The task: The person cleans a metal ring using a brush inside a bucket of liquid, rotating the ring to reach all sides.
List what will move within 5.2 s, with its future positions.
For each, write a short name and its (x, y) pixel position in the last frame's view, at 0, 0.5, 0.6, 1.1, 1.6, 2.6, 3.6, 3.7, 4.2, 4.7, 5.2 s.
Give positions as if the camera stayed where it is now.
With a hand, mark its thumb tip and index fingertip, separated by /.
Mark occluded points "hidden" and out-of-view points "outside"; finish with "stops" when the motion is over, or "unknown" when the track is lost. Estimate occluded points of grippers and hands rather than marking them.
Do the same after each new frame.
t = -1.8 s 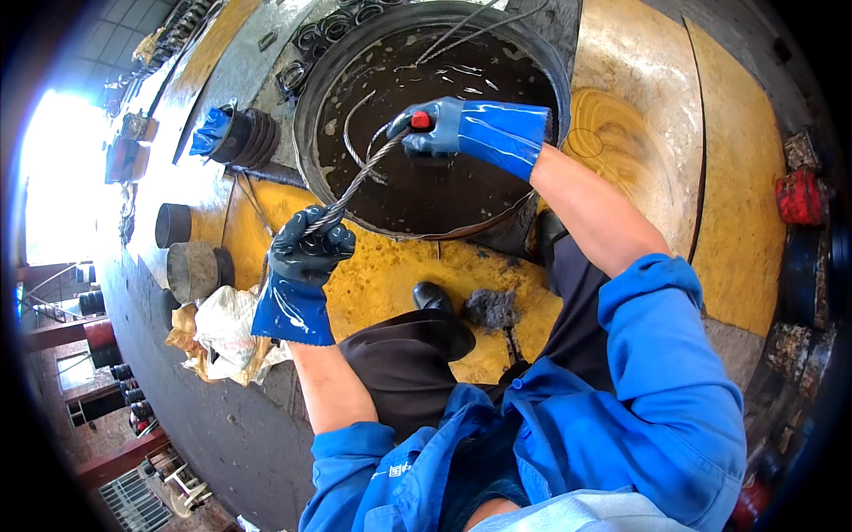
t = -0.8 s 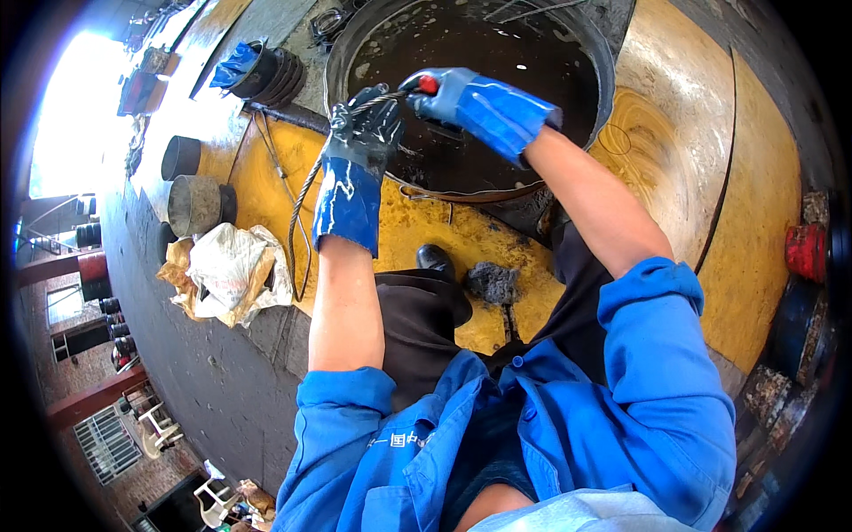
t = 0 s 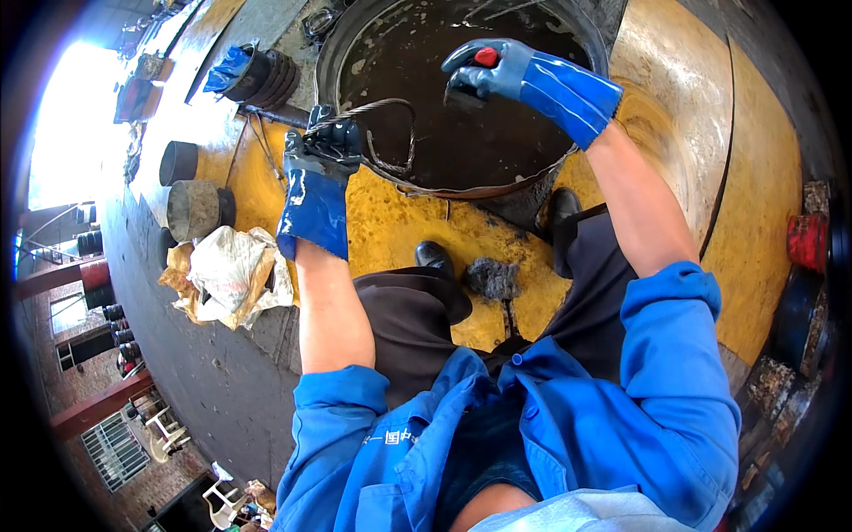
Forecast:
red-handled paint brush: (471, 82) (452, 94) (472, 84) (394, 70) (374, 98) (387, 98) (456, 65) (466, 83) (466, 126) (470, 122) (463, 122)
steel wire rope sling: (343, 116) (346, 96) (346, 100) (354, 117) (359, 116) (349, 114) (332, 87) (333, 85) (361, 78) (376, 73) (360, 62)
left hand: (293, 133)/(323, 109) (317, 116)/(334, 92) (318, 118)/(330, 93) (304, 119)/(340, 101) (320, 109)/(350, 105) (302, 112)/(337, 97) (276, 117)/(299, 86) (282, 111)/(304, 80) (299, 105)/(325, 77) (312, 102)/(337, 77) (390, 152)/(385, 128)
right hand: (463, 76)/(450, 67) (457, 75)/(446, 66) (469, 70)/(459, 60) (407, 67)/(388, 63) (370, 113)/(358, 115) (377, 110)/(367, 110) (454, 59)/(448, 58) (462, 71)/(457, 72) (447, 111)/(440, 104) (444, 110)/(450, 114) (432, 95)/(440, 107)

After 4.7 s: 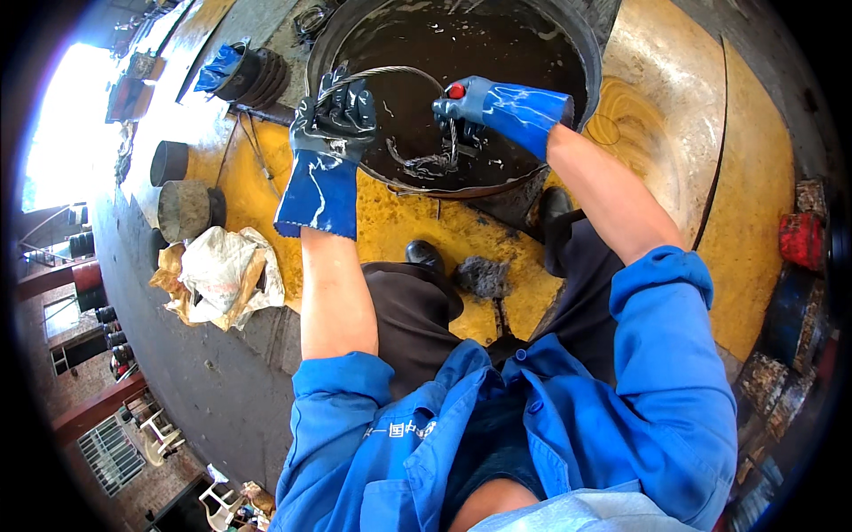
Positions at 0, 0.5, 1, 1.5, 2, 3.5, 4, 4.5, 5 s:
red-handled paint brush: (461, 122) (454, 123) (466, 120) (440, 100) (402, 109) (421, 114) (426, 108) (419, 122) (410, 125)
steel wire rope sling: (366, 73) (351, 62) (352, 60) (305, 92) (313, 93) (317, 80) (320, 84) (325, 74) (320, 68)
left hand: (303, 102)/(328, 77) (381, 153)/(375, 129) (417, 135)/(412, 128) (345, 110)/(364, 107) (348, 106)/(362, 103) (336, 96)/(358, 90) (347, 93)/(365, 90) (338, 77)/(359, 77) (327, 76)/(361, 80)
right hand: (434, 110)/(440, 114) (422, 95)/(430, 107) (439, 84)/(450, 97) (453, 58)/(444, 68) (430, 84)/(416, 85) (427, 96)/(424, 97) (425, 103)/(419, 100) (418, 129)/(408, 123) (407, 131)/(397, 127)

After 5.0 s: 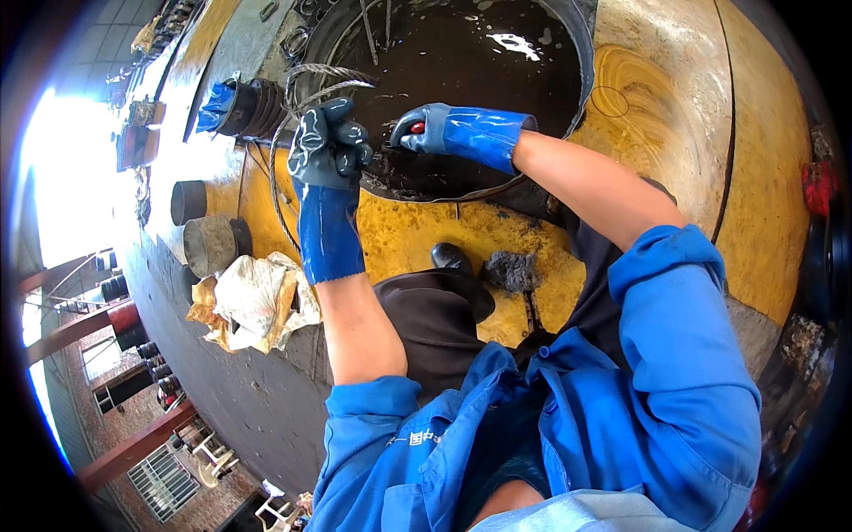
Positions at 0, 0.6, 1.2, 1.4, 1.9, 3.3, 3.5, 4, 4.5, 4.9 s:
red-handled paint brush: (405, 137) (414, 144) (423, 178) (433, 168) (433, 140) (474, 142) (464, 143) (515, 50) outside outside
steel wire rope sling: (296, 106) (282, 113) (306, 120) (337, 123) (328, 73) (286, 142) (278, 149) (254, 160) (250, 171) (260, 159)
steel wire rope sling: (375, 29) (375, 29) (375, 29) (375, 29) (375, 29) (412, 133) (403, 139) (372, 68) outside outside
left hand: (303, 113)/(340, 108) (263, 133)/(293, 115) (272, 121)/(302, 97) (289, 107)/(326, 76) (438, 161)/(435, 143) (356, 140)/(368, 136) (346, 149)/(359, 142) (330, 160)/(341, 153) (331, 152)/(342, 145) (325, 152)/(336, 144)
right hand: (403, 144)/(393, 141) (410, 148)/(399, 146) (425, 188)/(416, 178) (428, 179)/(431, 170) (428, 152)/(436, 141) (487, 139)/(478, 138) (475, 146)/(468, 142) (480, 58)/(465, 43) outside outside

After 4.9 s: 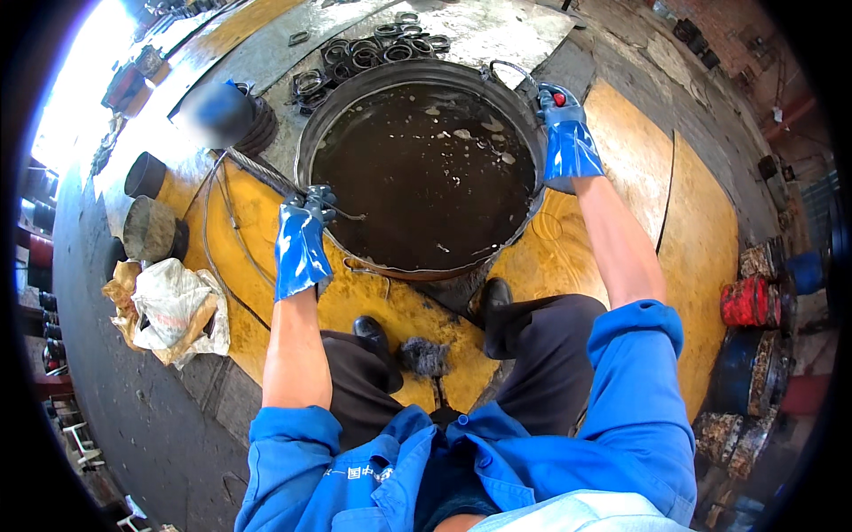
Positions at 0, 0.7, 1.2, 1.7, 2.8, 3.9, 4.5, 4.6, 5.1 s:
red-handled paint brush: (551, 105) (468, 182) (428, 187) (380, 190) (367, 183) (362, 193) (377, 212) (374, 212) (361, 213)
steel wire rope sling: (261, 170) (265, 171) (270, 161) (296, 132) (286, 131) (264, 184) (289, 177) (295, 176) (284, 145)
left hand: (316, 192)/(326, 190) (319, 196)/(328, 195) (320, 188)/(334, 194) (346, 177)/(354, 195) (294, 137)/(321, 133) (228, 172)/(235, 164) (241, 155)/(247, 152) (249, 152)/(257, 145) (337, 156)/(348, 151)
right hand: (537, 93)/(538, 86) (459, 177)/(453, 164) (429, 163)/(424, 169) (414, 163)/(398, 159) (394, 165)/(383, 160) (383, 178)/(375, 175) (366, 209)/(361, 194) (364, 212)/(361, 197) (352, 215)/(360, 213)

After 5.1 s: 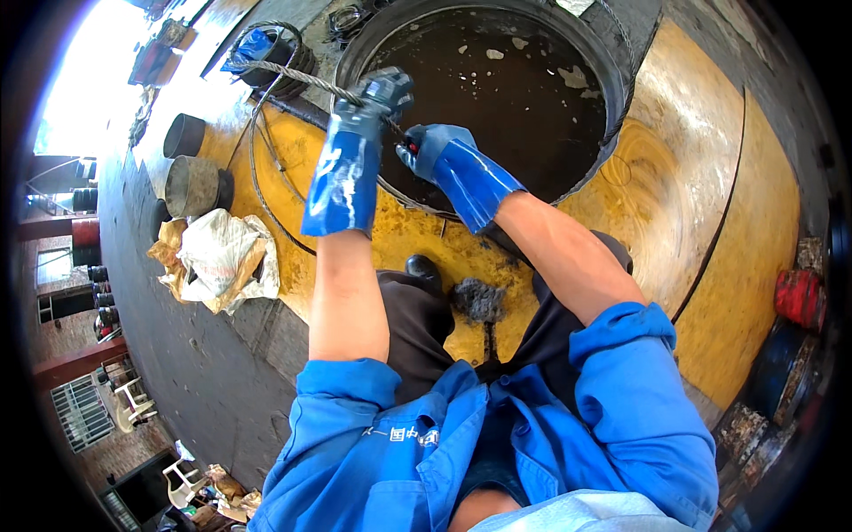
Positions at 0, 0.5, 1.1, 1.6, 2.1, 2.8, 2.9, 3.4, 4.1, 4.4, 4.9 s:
red-handled paint brush: (411, 149) (438, 137) (439, 128) (463, 129) (438, 148) (465, 120) (468, 118) (431, 147) (413, 150) (426, 138) (474, 140)
steel wire rope sling: (314, 82) (288, 87) (276, 130) (288, 127) (289, 134) (325, 123) (326, 123) (328, 120) (338, 97) (327, 86) (320, 89)
left hand: (376, 88)/(390, 82) (373, 101)/(387, 98) (333, 108)/(356, 96) (344, 106)/(362, 90) (338, 109)/(344, 92) (312, 124)/(326, 109) (312, 117)/(327, 102) (317, 93)/(338, 77) (396, 109)/(398, 100) (386, 120)/(402, 116) (348, 93)/(363, 86)
right hand: (401, 152)/(411, 148) (428, 115)/(432, 118) (453, 112)/(445, 109) (464, 122)/(459, 116) (459, 183)/(437, 182) (475, 146)/(460, 143) (477, 140)/(461, 133) (439, 148)/(430, 140) (423, 160)/(417, 151) (430, 139)/(429, 129) (474, 112)/(468, 117)

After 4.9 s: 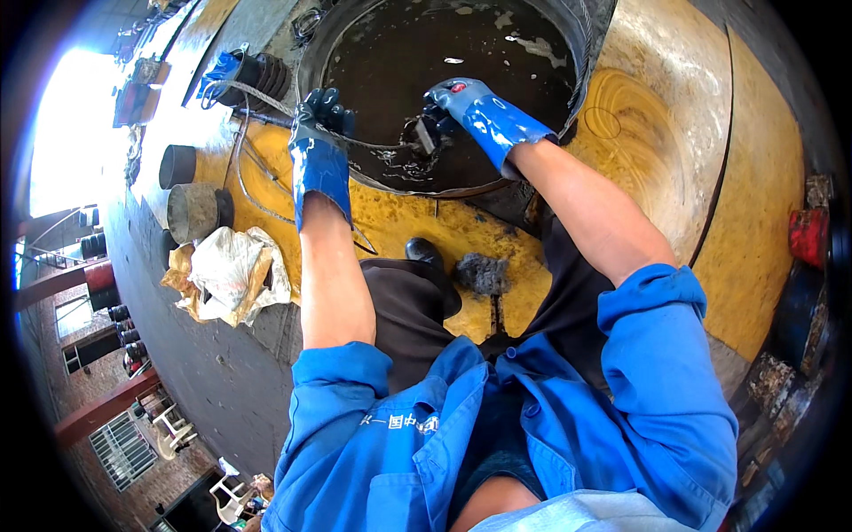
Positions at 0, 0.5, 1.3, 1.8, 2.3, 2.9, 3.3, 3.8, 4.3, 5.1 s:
red-handled paint brush: (435, 120) (426, 129) (424, 126) (457, 123) (455, 129) (424, 160) (409, 162) (439, 140) (393, 159) (429, 162)
steel wire rope sling: (277, 105) (271, 127) (266, 97) (268, 95) (268, 112) (274, 109) (290, 98) (330, 83) stops
left hand: (304, 103)/(316, 93) (291, 117)/(298, 106) (302, 97)/(311, 93) (284, 94)/(298, 86) (288, 101)/(284, 94) (281, 98)/(282, 89) (284, 93)/(297, 79) (331, 78)/(345, 61) (334, 78)/(342, 61) (329, 75)/(333, 60)
right hand: (429, 92)/(426, 98) (420, 106)/(417, 104) (420, 97)/(416, 100) (444, 114)/(443, 113) (444, 112)/(445, 113) (411, 163)/(407, 149) (406, 166)/(413, 159) (436, 148)/(422, 140) (445, 193)/(409, 192) (470, 180)/(443, 186)

